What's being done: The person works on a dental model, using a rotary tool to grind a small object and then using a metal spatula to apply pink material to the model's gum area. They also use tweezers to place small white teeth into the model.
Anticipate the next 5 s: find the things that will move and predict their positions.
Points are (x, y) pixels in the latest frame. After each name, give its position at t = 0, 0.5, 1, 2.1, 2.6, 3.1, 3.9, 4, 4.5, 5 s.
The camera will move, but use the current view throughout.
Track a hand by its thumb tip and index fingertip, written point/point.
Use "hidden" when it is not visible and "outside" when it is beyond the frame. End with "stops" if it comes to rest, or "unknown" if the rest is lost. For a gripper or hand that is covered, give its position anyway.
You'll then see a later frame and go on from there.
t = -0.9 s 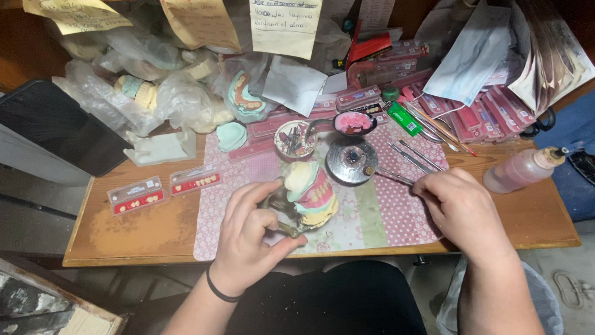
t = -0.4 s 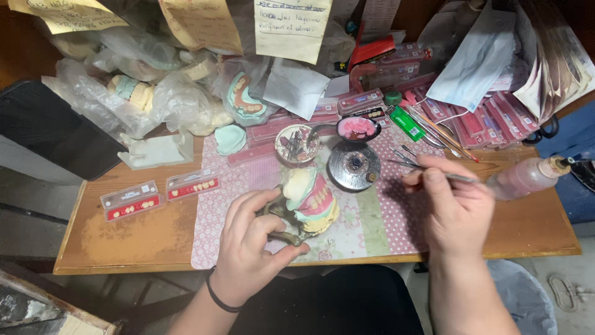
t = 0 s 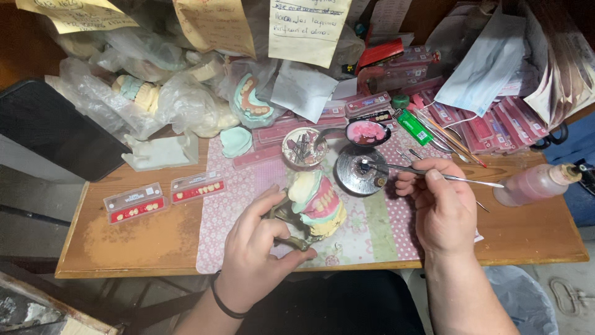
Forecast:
metal wax spatula: (433, 174) (443, 159) (438, 155) (419, 202) (404, 225) (452, 170) (415, 210) (407, 218) (405, 229) (447, 161)
right hand: (431, 171)/(418, 165) (448, 154)/(431, 150) (441, 149)/(424, 146) (422, 200)/(405, 196) (400, 226)/(387, 219) (443, 163)/(427, 160) (415, 208)/(398, 206) (404, 218)/(389, 213) (399, 230)/(386, 219) (441, 153)/(428, 153)

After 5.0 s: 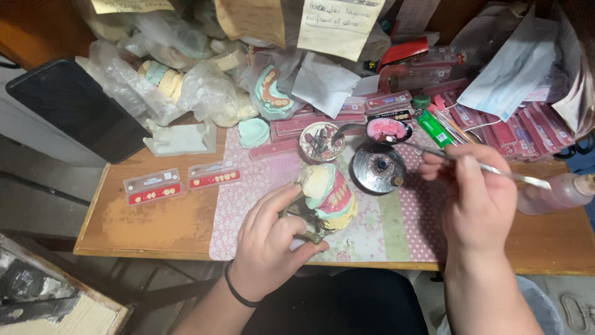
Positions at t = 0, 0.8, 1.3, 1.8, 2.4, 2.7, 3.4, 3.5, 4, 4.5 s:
metal wax spatula: (470, 162) (420, 209) (420, 210) (412, 239) (464, 155) (472, 166) (420, 234) (420, 236) (405, 244) (422, 240)
right hand: (464, 154)/(450, 154) (421, 208)/(403, 203) (420, 208)/(405, 205) (407, 240)/(395, 230) (462, 146)/(448, 145) (470, 159)/(451, 158) (411, 233)/(398, 224) (412, 237)/(398, 226) (399, 247)/(386, 236) (412, 239)/(399, 229)

